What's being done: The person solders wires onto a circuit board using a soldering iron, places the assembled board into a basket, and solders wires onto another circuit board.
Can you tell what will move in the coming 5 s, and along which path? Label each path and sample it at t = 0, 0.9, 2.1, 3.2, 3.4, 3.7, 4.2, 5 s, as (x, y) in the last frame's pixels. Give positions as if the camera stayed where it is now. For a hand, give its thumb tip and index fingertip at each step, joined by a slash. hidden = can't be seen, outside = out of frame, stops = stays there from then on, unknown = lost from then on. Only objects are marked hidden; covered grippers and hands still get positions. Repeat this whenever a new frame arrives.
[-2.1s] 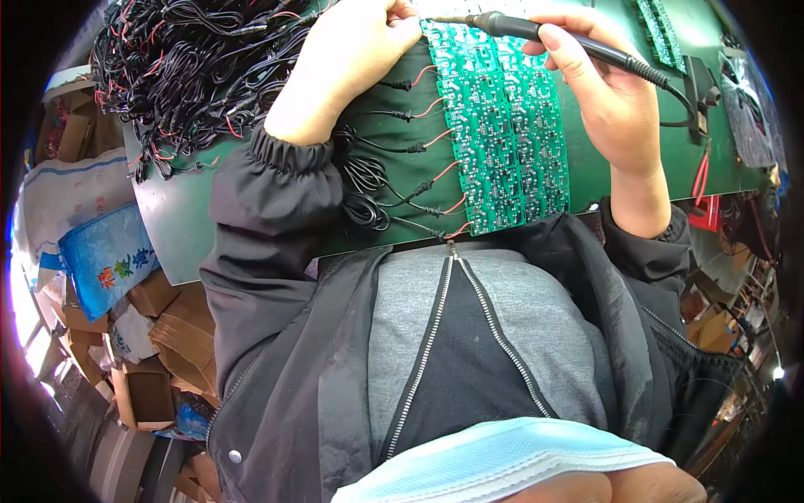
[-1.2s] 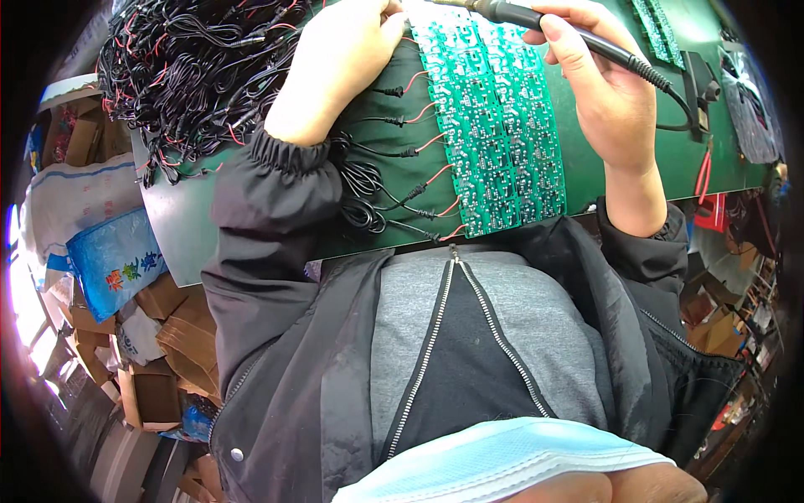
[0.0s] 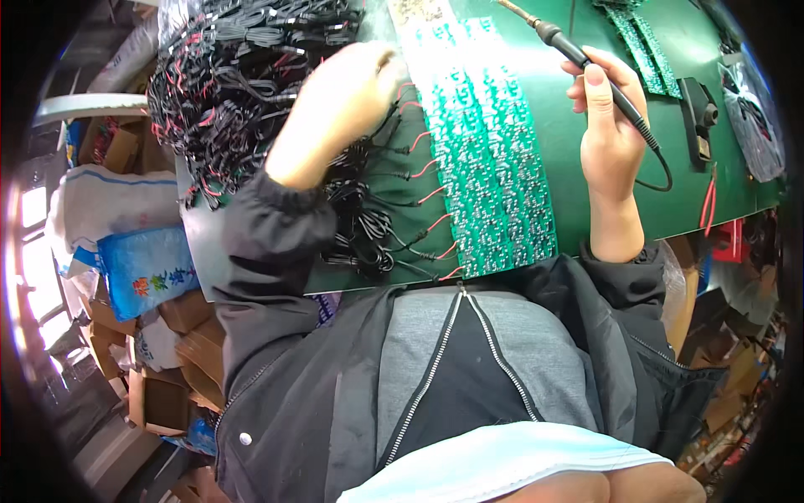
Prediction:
black soldering iron: (580, 59) (605, 68) (599, 65) (591, 73) (594, 68) stops
left hand: (397, 64)/(387, 49) outside outside/(374, 1) unknown

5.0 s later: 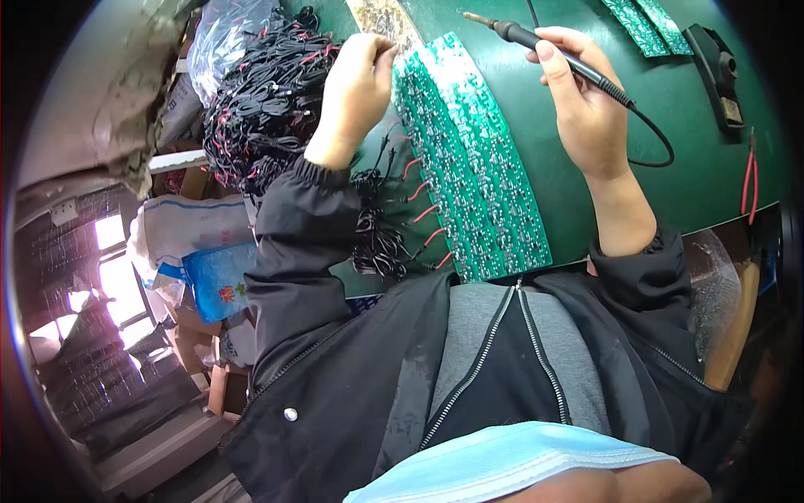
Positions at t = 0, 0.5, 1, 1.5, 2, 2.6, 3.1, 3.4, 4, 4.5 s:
black soldering iron: (555, 54) (578, 55) (604, 64) (582, 39) (568, 26) (577, 36) (579, 39) (566, 35) (481, 39) (458, 41)
coiled black cable with red lead: hidden hidden hidden hidden hidden (310, 181) (311, 184) (229, 209) (376, 92) (377, 95)
left hand: (394, 52)/(389, 47) (403, 56)/(398, 50) (310, 111)/(302, 105) (329, 120)/(325, 119) (210, 144)/(206, 132) (297, 181)/(287, 162) (319, 193)/(316, 193) (184, 199)/(197, 189) (390, 89)/(387, 86) (388, 94)/(388, 95)
right hand: (542, 51)/(536, 36) (547, 42)/(545, 38) (537, 35)/(532, 33) (553, 23)/(546, 22) (561, 21)/(552, 13) (569, 26)/(560, 24) (565, 28)/(558, 27) (553, 26)/(547, 24) (461, 42)/(459, 36) (432, 53)/(432, 48)

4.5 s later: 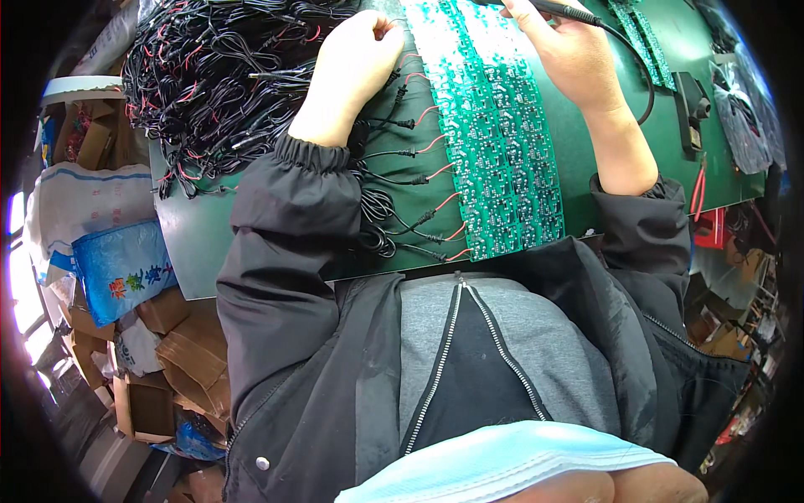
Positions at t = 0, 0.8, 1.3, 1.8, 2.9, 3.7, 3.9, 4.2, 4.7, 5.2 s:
black soldering iron: (543, 6) (544, 43) (533, 43) (549, 34) (554, 27) (552, 28) (569, 26) (587, 22) (572, 10) (591, 12)
coiled black cable with red lead: (382, 29) (390, 38) (393, 38) (393, 36) (389, 34) (388, 36) (388, 36) (396, 57) stops
left hand: (400, 31)/(391, 33) (410, 39)/(396, 38) (408, 39)/(392, 40) (412, 40)/(395, 42) (407, 31)/(394, 33) (405, 32)/(393, 35) (407, 31)/(393, 34) (404, 14)/(390, 25) (401, 14)/(393, 5) (401, 12)/(397, 4)
right hand: (510, 3)/outside (530, 43)/(524, 38) (519, 42)/(512, 38) (534, 32)/(526, 27) (534, 20)/(528, 19) (508, 28)/(502, 27) (532, 16)/(523, 16) (533, 4)/(526, 3) outside outside

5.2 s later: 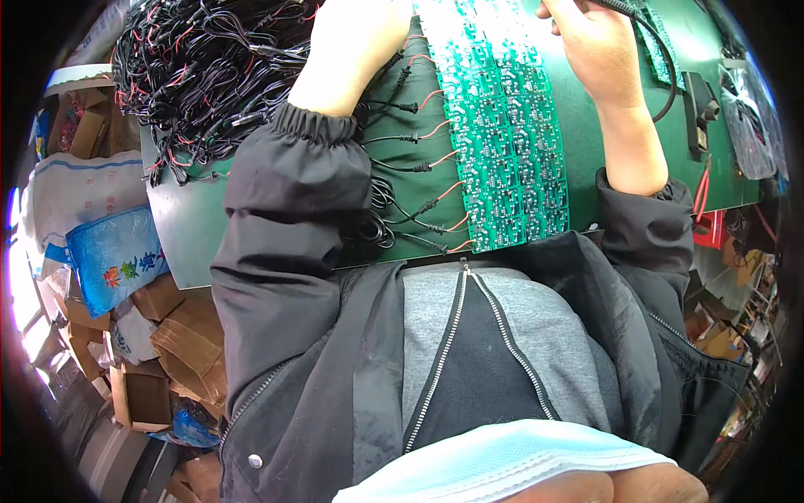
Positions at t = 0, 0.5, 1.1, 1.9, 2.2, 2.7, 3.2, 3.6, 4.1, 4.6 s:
black soldering iron: (609, 4) (605, 5) (597, 13) (601, 13) (600, 14) (589, 7) (603, 9) (569, 10) (566, 8) (568, 3)
left hand: outside outside outside/(400, 14) outside/(389, 6) outside/(392, 6) outside/(390, 7) outside/(399, 1) stops
right hand: outside outside outside outside outside outside outside (521, 0)/outside outside outside

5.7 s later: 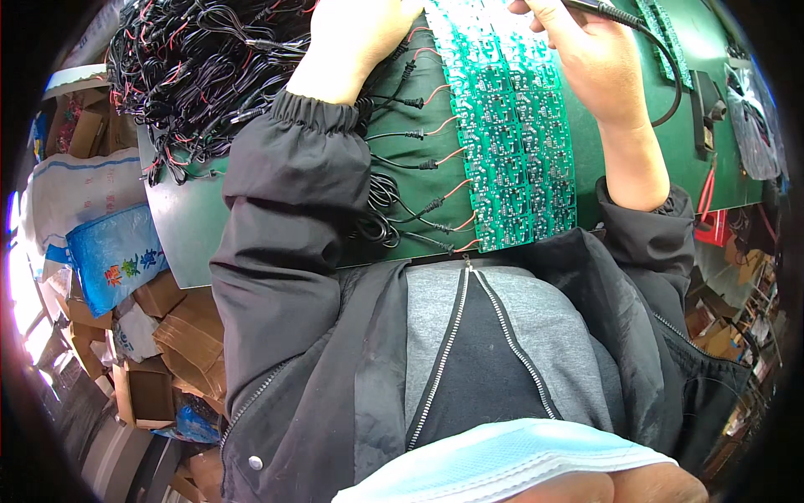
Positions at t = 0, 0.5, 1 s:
black soldering iron: (578, 4) (601, 18) (624, 45)
right hand: outside (611, 21)/(594, 0) (627, 50)/(626, 35)

